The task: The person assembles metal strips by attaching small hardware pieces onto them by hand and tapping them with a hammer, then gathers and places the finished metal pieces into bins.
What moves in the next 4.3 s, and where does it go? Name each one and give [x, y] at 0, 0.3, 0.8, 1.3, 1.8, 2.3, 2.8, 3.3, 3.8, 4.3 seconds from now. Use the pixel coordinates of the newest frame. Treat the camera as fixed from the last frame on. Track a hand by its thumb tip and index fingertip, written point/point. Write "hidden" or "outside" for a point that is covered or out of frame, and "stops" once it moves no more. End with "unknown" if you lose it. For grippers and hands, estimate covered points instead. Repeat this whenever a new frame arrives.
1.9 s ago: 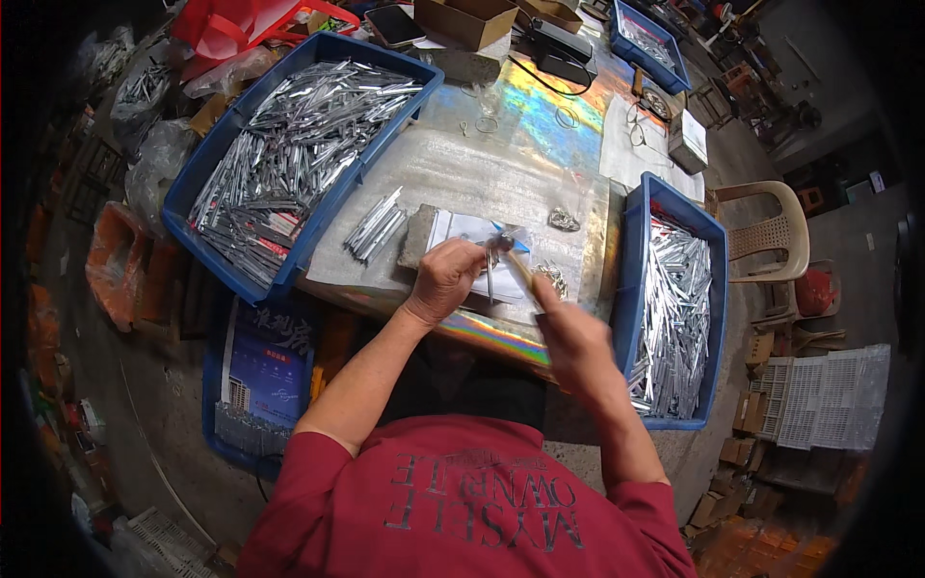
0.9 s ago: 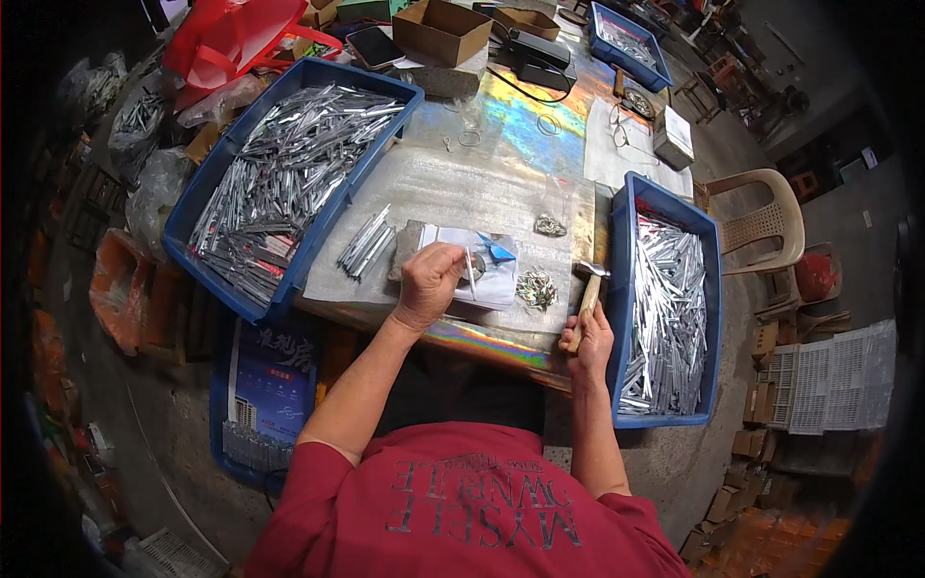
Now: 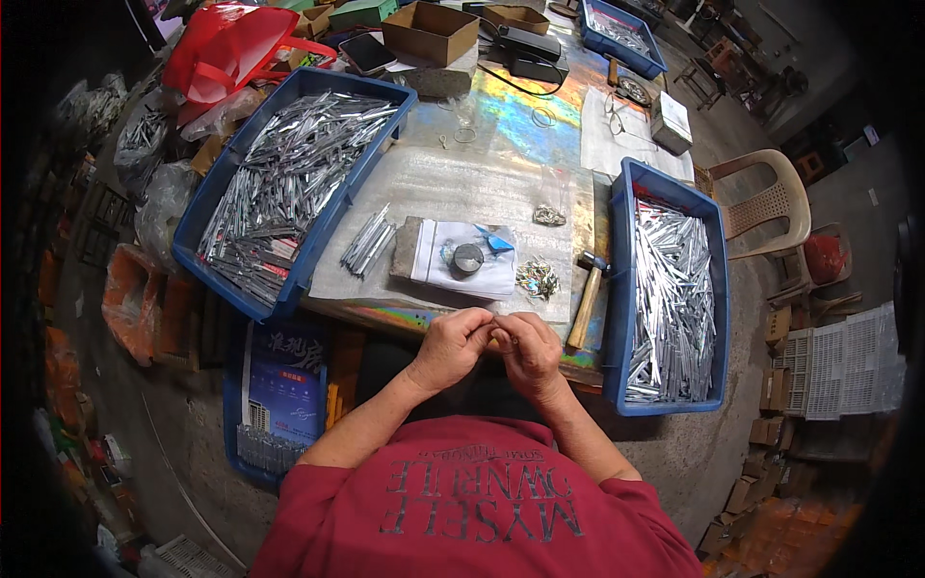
thin metal strip: [490, 327] [503, 326] [444, 295] hidden hidden hidden hidden hidden hidden hidden
thin metal strip: hidden hidden hidden hidden hidden hidden [283, 248] [304, 256] [457, 326] [482, 351]
left hand: [495, 328]/[492, 318] [498, 332]/[492, 325] [431, 305]/[428, 302] [373, 264]/[362, 267] [369, 263]/[358, 265] [275, 257]/[278, 254] [278, 263]/[279, 256] [306, 246]/[312, 240] [450, 317]/[462, 312] [467, 352]/[473, 342]
right hand: [498, 330]/[502, 314] [517, 323]/[516, 321] [525, 318]/[513, 306] [523, 327]/[509, 330] [517, 331]/[504, 333] [519, 332]/[507, 336] [520, 336]/[509, 340] [509, 336]/[499, 341] [484, 343]/[477, 360] [502, 344]/[503, 366]

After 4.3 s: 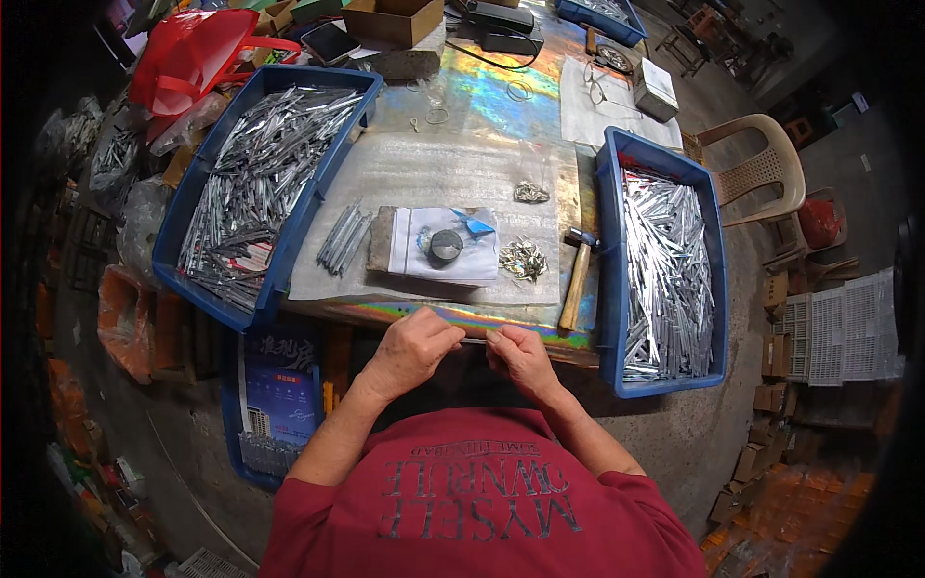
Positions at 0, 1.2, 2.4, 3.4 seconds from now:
thin metal strip: [471, 341] [444, 312] [434, 308] [429, 311]
small metal clip: hidden [514, 297] [474, 326] [481, 321]
left hand: [455, 344]/[460, 332] [453, 321]/[457, 318] [440, 308]/[444, 319] [443, 315]/[446, 317]
right hand: [491, 332]/[494, 355] [515, 300]/[515, 296] [469, 335]/[475, 321] [469, 335]/[478, 315]

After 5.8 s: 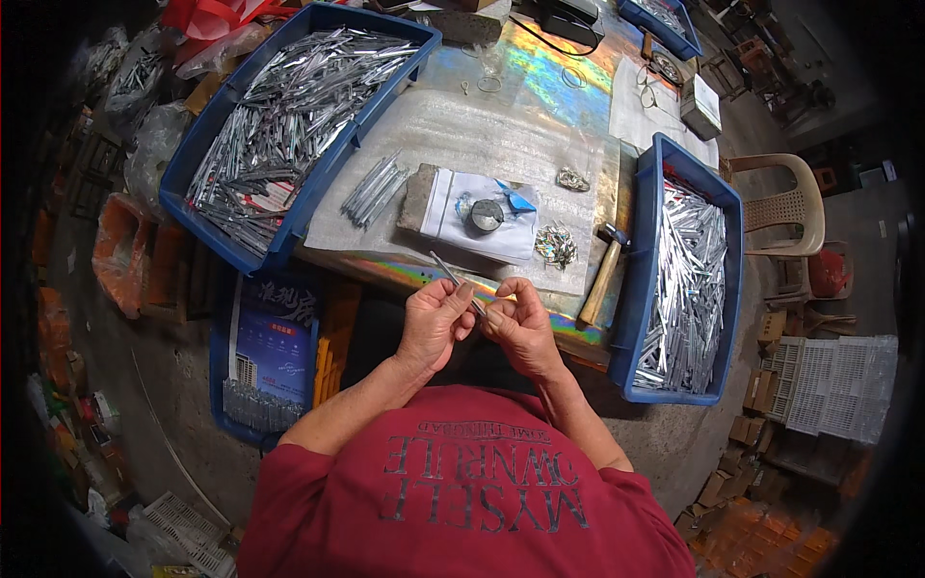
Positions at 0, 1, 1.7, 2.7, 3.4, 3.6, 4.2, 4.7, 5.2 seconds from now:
wooden-handled hammer: [604, 272] [604, 272] [604, 272] [604, 272] [604, 272] [604, 272] [604, 272] [618, 258] [592, 219]
thin metal strip: [457, 282] [449, 275] [447, 275] [460, 199] [483, 216] [490, 212] [490, 229] [495, 231] [494, 235]
small metal clip: [502, 298] [502, 294] [482, 286] hidden hidden hidden hidden hidden hidden
right hand: [493, 311]/[500, 293] [492, 302]/[498, 287] [491, 297]/[488, 309] [529, 311]/[515, 315] [492, 207]/[491, 189] [497, 223]/[496, 210] [561, 267]/[573, 243] [596, 282]/[604, 266] [591, 288]/[610, 229]

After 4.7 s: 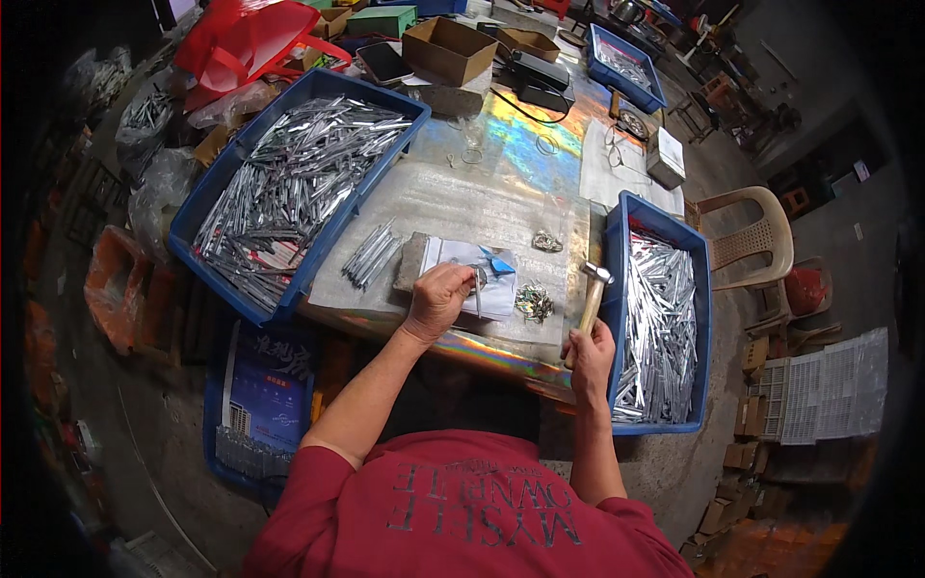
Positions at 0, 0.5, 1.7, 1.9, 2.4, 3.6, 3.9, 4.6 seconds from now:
wooden-handled hammer: [590, 308] [561, 276] [580, 312] [580, 313] stops
thin metal strip: [478, 290] [478, 295] [461, 273] [454, 270] [481, 323] hidden hidden hidden
left hand: [474, 280]/[471, 273] [474, 280]/[471, 276] [462, 261]/[461, 259] [460, 260]/[460, 262] [484, 318]/[479, 320] [368, 263]/[361, 265] [365, 263]/[358, 263] [380, 257]/[374, 240]
right hand: [571, 331]/[578, 316] [563, 333]/[575, 282] [580, 318]/[582, 304] [575, 326]/[586, 312] [511, 348]/[521, 318] [509, 339]/[497, 333] [508, 347]/[494, 346] [505, 348]/[494, 351]

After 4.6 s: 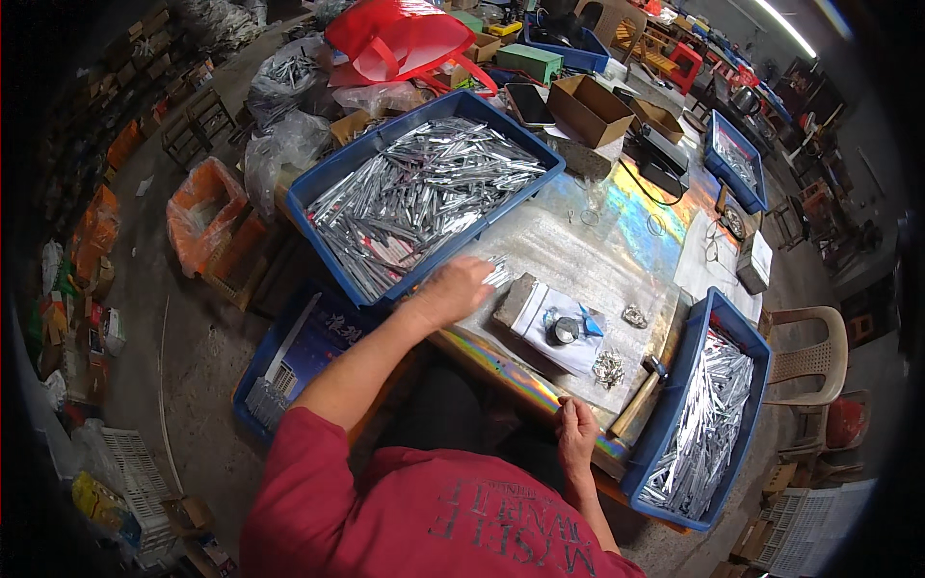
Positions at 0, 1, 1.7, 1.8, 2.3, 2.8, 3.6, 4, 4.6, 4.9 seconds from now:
bundle of metal strips: [484, 277] [486, 273] [489, 270] [488, 270] [489, 269] [514, 241] [494, 258] [504, 266] [496, 248] [486, 252]
left hand: [489, 284]/[489, 267] [491, 280]/[493, 263] [492, 275]/[493, 263] [492, 272]/[493, 264] [493, 269]/[492, 263] [514, 252]/[513, 238] [514, 257]/[507, 241] [523, 263]/[516, 253] [516, 242]/[507, 236] [498, 228]/[491, 229]

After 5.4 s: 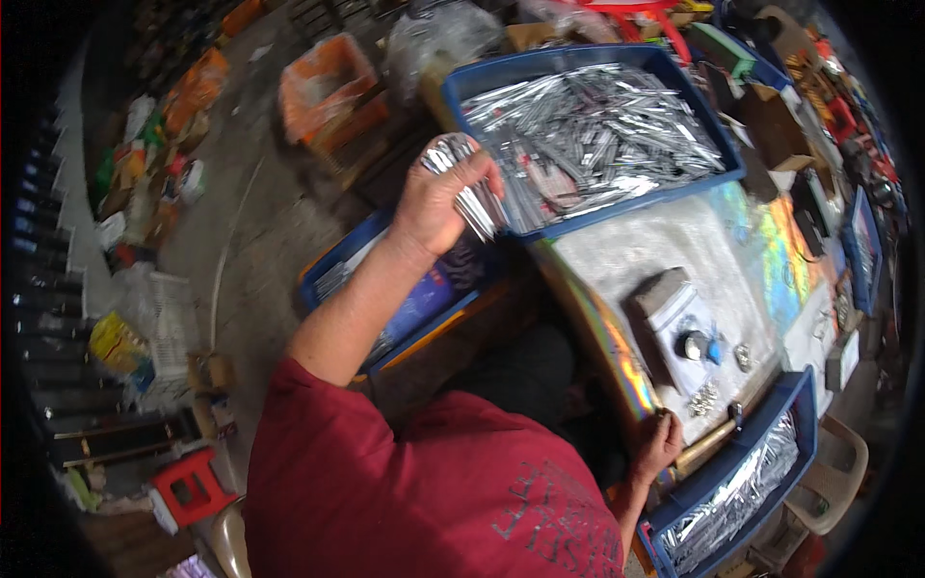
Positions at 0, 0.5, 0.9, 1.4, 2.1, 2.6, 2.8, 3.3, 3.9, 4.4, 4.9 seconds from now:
bundle of metal strips: [468, 186] [341, 276] [370, 320] [379, 345] [378, 349] [376, 347] [377, 346] [375, 345] stops
left hand: [482, 158]/[479, 146] [355, 266]/[350, 263] [379, 320]/[370, 304] [387, 348]/[383, 337] [390, 355]/[382, 345] [391, 361]/[378, 343] [392, 362]/[378, 340] [378, 348]/[373, 336] [373, 350]/[388, 341] [382, 355]/[391, 351] [389, 265]/[388, 247]

